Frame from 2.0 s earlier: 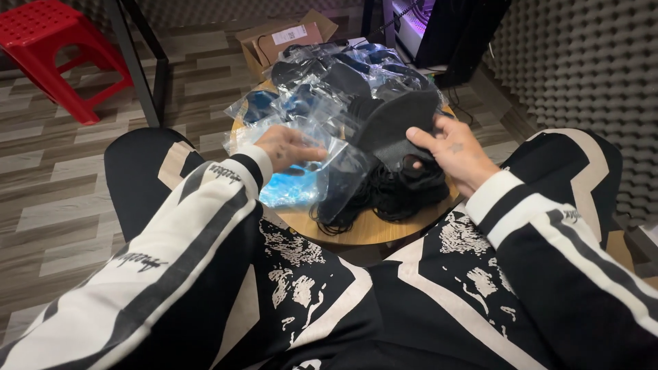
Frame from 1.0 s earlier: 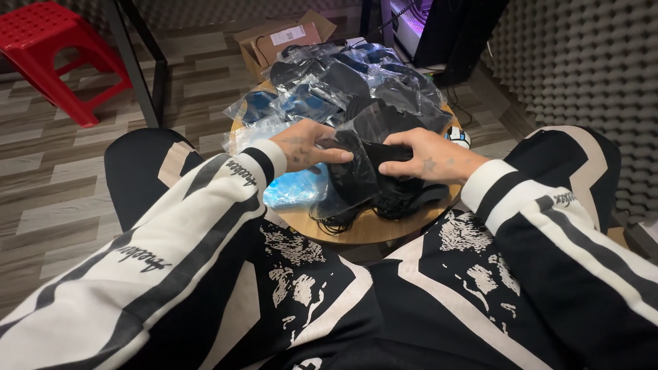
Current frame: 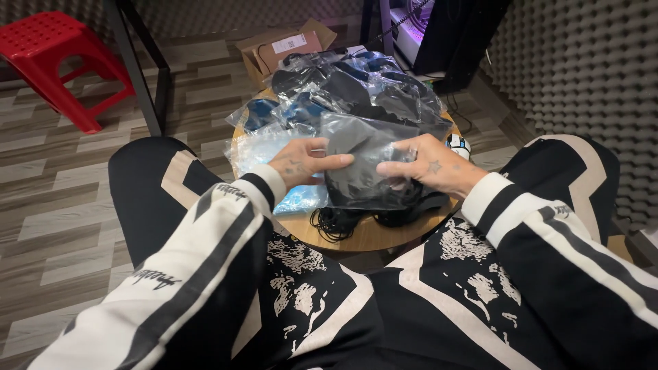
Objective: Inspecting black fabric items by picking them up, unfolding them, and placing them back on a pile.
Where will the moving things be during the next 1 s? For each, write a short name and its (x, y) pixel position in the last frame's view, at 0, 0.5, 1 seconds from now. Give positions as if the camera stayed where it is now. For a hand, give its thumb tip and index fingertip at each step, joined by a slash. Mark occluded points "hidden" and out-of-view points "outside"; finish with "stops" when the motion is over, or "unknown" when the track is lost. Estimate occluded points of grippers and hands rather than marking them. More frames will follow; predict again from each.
stack of black face masks: (365, 164) (352, 142) (364, 132)
clear plastic bag: (365, 159) (356, 139) (352, 119)
left hand: (352, 163)/(344, 151) (339, 137)/(328, 131) (347, 129)/(324, 133)
right hand: (375, 170)/(379, 173) (412, 144)/(403, 146) (375, 168)/(378, 167)

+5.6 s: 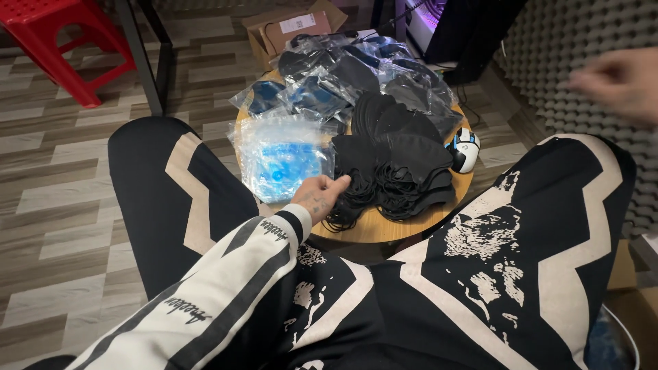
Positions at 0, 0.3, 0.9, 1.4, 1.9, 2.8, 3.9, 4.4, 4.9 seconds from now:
black face mask: hidden hidden (407, 149) (416, 150) (408, 154) (343, 188) (346, 190) (345, 191) (332, 179)
left hand: (345, 179)/(332, 198) (329, 158)/(330, 193) (336, 173)/(332, 200) (338, 174)/(333, 201) (353, 162)/(344, 172) (343, 178)/(335, 185) (344, 179)/(337, 187) (344, 178)/(335, 186) (329, 162)/(318, 171)
right hand: (578, 79)/(580, 84) (436, 143)/(433, 142) (417, 169)/(413, 163) (434, 156)/(436, 153) (444, 136)/(439, 128) (418, 165)/(419, 159) (441, 158)/(449, 145) (448, 149)/(450, 149) (441, 132)/(438, 129)

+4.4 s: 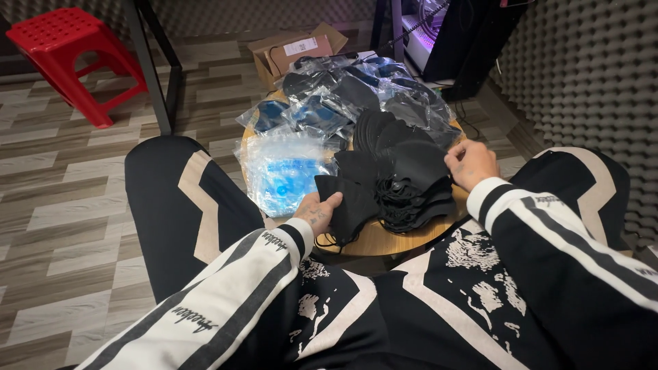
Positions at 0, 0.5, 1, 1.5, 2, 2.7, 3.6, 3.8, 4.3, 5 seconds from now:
black face mask: (347, 203) (334, 192) hidden hidden hidden hidden hidden hidden hidden hidden
black face mask: (419, 164) (408, 162) (354, 193) (358, 196) (358, 192) (354, 200) (347, 201) (347, 201) (348, 201) (337, 193)
black face mask: hidden hidden hidden hidden hidden hidden (411, 161) (411, 161) (412, 165) (400, 188)
left hand: (345, 191)/(336, 199) (331, 176)/(320, 185) (318, 146)/(323, 171) (343, 165)/(339, 181) (329, 158)/(346, 155) (349, 185)/(342, 195) (339, 185)/(335, 196) (339, 185)/(334, 196) (338, 185)/(334, 194) (329, 175)/(322, 184)
right hand: (447, 161)/(450, 160) (439, 144)/(436, 141) (386, 181)/(387, 178) (378, 184)/(376, 186) (378, 180)/(374, 190) (377, 186)/(376, 188) (419, 191)/(419, 182) (420, 194)/(420, 184) (421, 191)/(425, 185) (424, 171)/(422, 164)

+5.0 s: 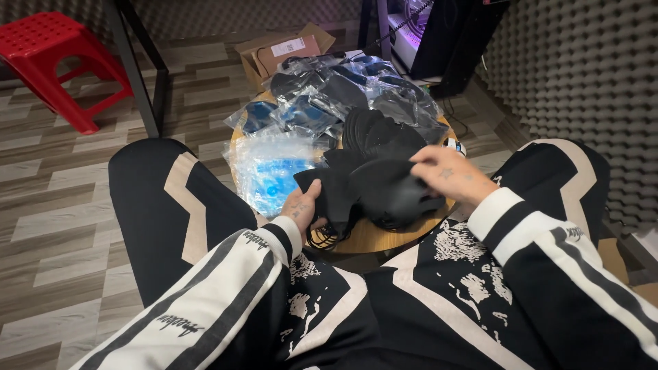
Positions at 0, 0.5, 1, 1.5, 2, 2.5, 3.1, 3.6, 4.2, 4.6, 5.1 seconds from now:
black face mask: (391, 187) (347, 190) (349, 193) (350, 192) (347, 193) (338, 197) (338, 198) (339, 198) (336, 198) (329, 196) hidden
black face mask: hidden hidden hidden hidden hidden hidden (402, 159) (402, 159) (397, 163) (397, 169) (343, 194)
left hand: (320, 176)/(314, 185) (337, 180)/(336, 185) (325, 158)/(329, 179) (317, 154)/(335, 151) (315, 152)/(337, 153) (327, 179)/(322, 190) (328, 184)/(324, 194) (327, 183)/(322, 194) (327, 182)/(320, 192) (318, 178)/(312, 189) (332, 181)/(324, 186)
right hand: (414, 170)/(412, 163) (375, 177)/(380, 177) (372, 182)/(379, 177) (373, 178)/(367, 185) (368, 177)/(360, 185) (373, 183)/(369, 183) (401, 183)/(404, 168) (406, 182)/(406, 174) (417, 160)/(416, 154) (424, 152)/(420, 148) (373, 184)/(371, 179)

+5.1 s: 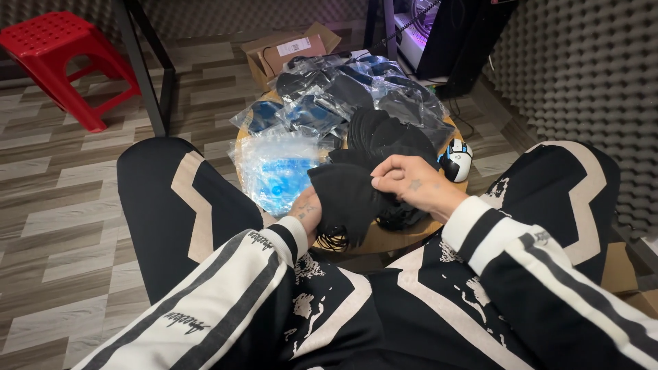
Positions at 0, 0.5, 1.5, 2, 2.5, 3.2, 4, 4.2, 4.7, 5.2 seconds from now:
black face mask: (347, 193) (353, 193) (353, 188) (352, 199) (346, 204) (347, 202) (334, 197) (330, 194) hidden hidden
black face mask: hidden hidden hidden hidden (406, 157) (406, 157) (400, 164) (392, 187) (347, 191) (353, 191)
left hand: (336, 180)/(328, 185) (344, 170)/(342, 188) (319, 154)/(341, 152) (341, 183)/(342, 192) (335, 183)/(329, 192) (335, 184)/(330, 193) (321, 175)/(313, 185) (316, 174)/(310, 181) (331, 175)/(325, 179) (339, 170)/(341, 184)
right hand: (377, 183)/(375, 179) (379, 181)/(381, 179) (375, 179)/(368, 189) (374, 185)/(371, 192) (408, 177)/(411, 168) (404, 188)/(405, 184) (428, 154)/(426, 147) (418, 166)/(417, 162) (371, 178)/(375, 175) (381, 182)/(384, 180)

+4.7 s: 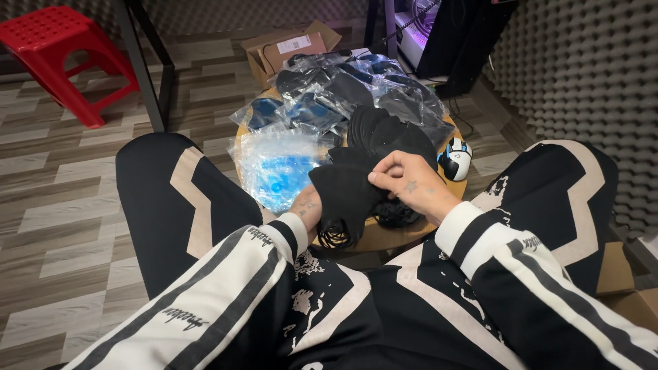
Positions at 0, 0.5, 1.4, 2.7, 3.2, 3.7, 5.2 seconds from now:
black face mask: hidden hidden hidden (404, 160) (404, 160) (407, 165) (347, 184)
left hand: (331, 176)/(325, 180) (339, 170)/(341, 185) (315, 158)/(337, 150) (327, 180)/(322, 189) (329, 179)/(322, 187) (330, 178)/(322, 187) (334, 171)/(331, 175)
right hand: (371, 179)/(375, 176) (381, 183)/(384, 181) (375, 176)/(367, 190) (404, 180)/(405, 170) (403, 192)/(405, 182) (407, 188)/(411, 184) (378, 174)/(380, 171)

